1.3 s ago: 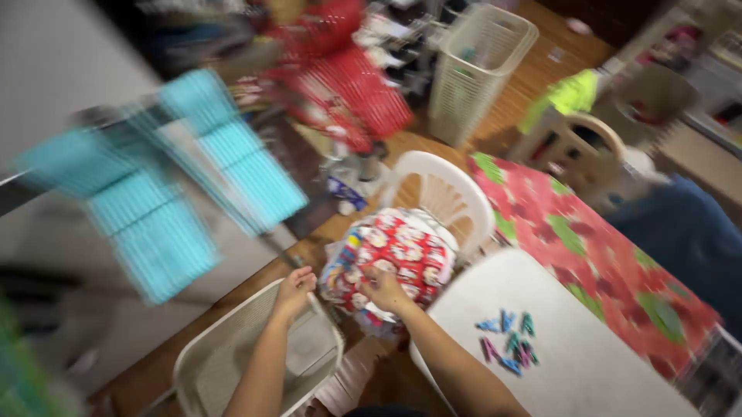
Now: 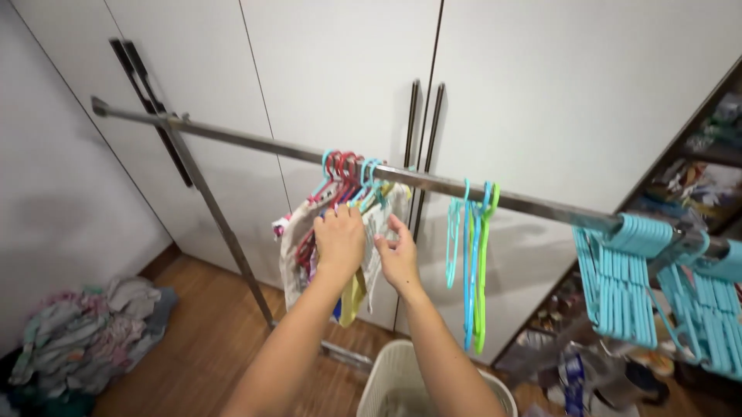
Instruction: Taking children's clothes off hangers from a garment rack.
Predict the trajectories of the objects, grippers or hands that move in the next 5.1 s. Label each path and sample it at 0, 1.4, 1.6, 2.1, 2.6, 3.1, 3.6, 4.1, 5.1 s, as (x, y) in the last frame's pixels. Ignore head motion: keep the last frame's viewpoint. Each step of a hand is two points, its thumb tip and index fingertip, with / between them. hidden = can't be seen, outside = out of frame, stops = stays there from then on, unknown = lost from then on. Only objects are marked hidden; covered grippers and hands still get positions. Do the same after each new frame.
small turquoise hanger: (373, 195) (388, 193) (390, 184) (394, 297) (479, 412) outside outside outside (537, 362)
white patterned cloth: (376, 249) (363, 303) (369, 285) (353, 383) (439, 415) outside outside outside outside
left hand: (361, 230)/(352, 218) (376, 190)/(366, 186) (376, 176)/(365, 175) (375, 304)/(371, 299) outside outside outside outside (529, 392)/(530, 377)
right hand: (375, 237)/(389, 217) (380, 210)/(386, 200) (381, 205)/(384, 200) (374, 313)/(380, 316) (491, 413)/(485, 411) outside outside outside outside

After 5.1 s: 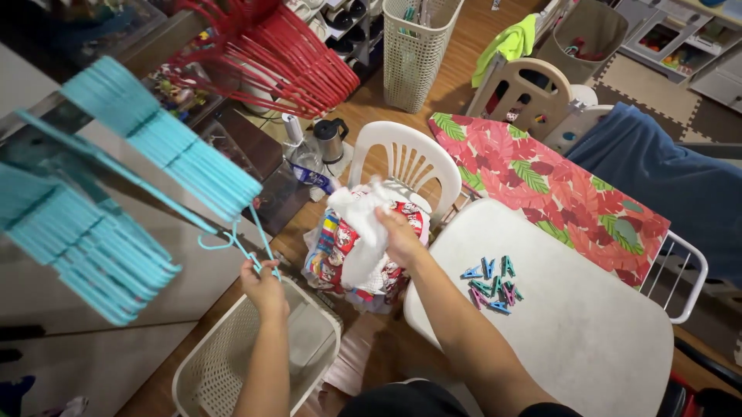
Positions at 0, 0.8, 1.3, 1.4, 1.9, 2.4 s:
small turquoise hanger: (246, 241) (296, 207) (306, 223) (298, 232) (215, 292) (49, 328)
white patterned cloth: (364, 237) (365, 235) (371, 223) stops
left hand: (267, 265)/(256, 255) (305, 244)/(299, 238) (319, 253)/(315, 238) (324, 269)/(302, 249) (255, 324)/(250, 308) (126, 329)/(106, 301)
right hand: (378, 210)/(366, 209) (401, 214)/(407, 214) (311, 261)/(307, 238) (302, 261)/(294, 237) (241, 303)/(230, 299) (113, 367)/(97, 302)

